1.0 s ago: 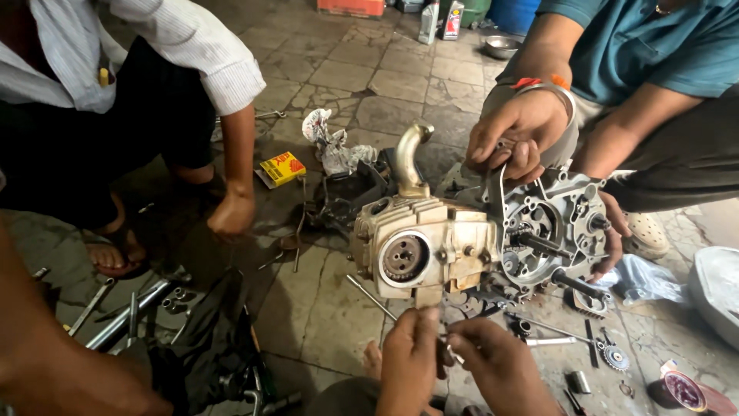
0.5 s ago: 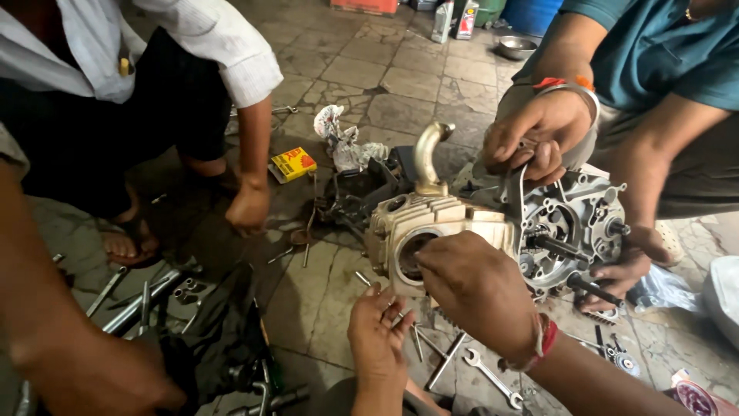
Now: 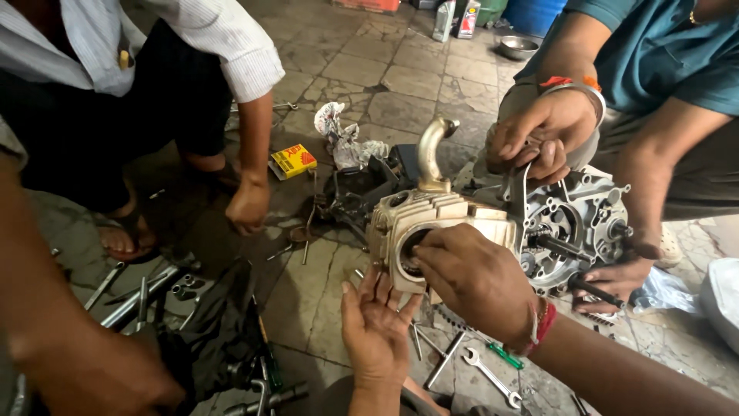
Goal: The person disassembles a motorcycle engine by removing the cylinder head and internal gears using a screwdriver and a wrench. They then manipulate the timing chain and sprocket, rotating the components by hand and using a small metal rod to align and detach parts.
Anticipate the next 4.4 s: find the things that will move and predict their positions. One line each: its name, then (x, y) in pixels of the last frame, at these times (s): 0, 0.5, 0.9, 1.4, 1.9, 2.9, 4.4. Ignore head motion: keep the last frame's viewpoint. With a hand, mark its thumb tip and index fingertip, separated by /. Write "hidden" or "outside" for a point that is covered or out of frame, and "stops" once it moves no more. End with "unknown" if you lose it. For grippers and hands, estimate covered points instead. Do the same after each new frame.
left hand: (341, 287)/(379, 264) (345, 278)/(381, 265) stops
right hand: (422, 269)/(417, 253) (415, 261)/(428, 247) (418, 265)/(420, 250) (415, 261)/(425, 249) (418, 266)/(417, 242) (425, 262)/(422, 246) (426, 265)/(427, 239)

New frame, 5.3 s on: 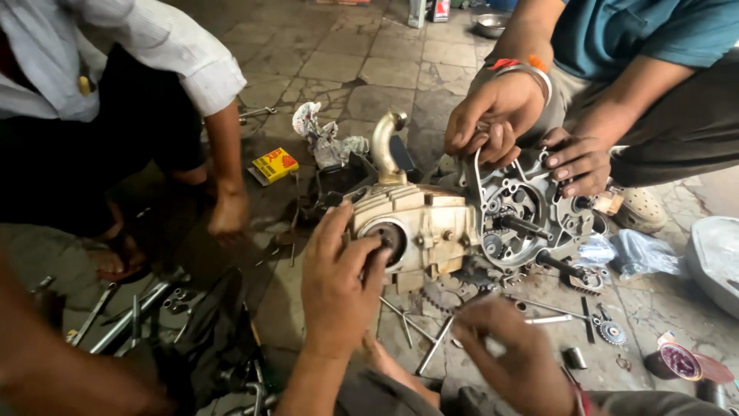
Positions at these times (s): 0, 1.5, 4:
left hand: (385, 257)/(372, 242) (448, 340)/(429, 324) (513, 403)/(510, 387)
right hand: (452, 337)/(455, 320) (532, 407)/(528, 393) (516, 331)/(514, 351)

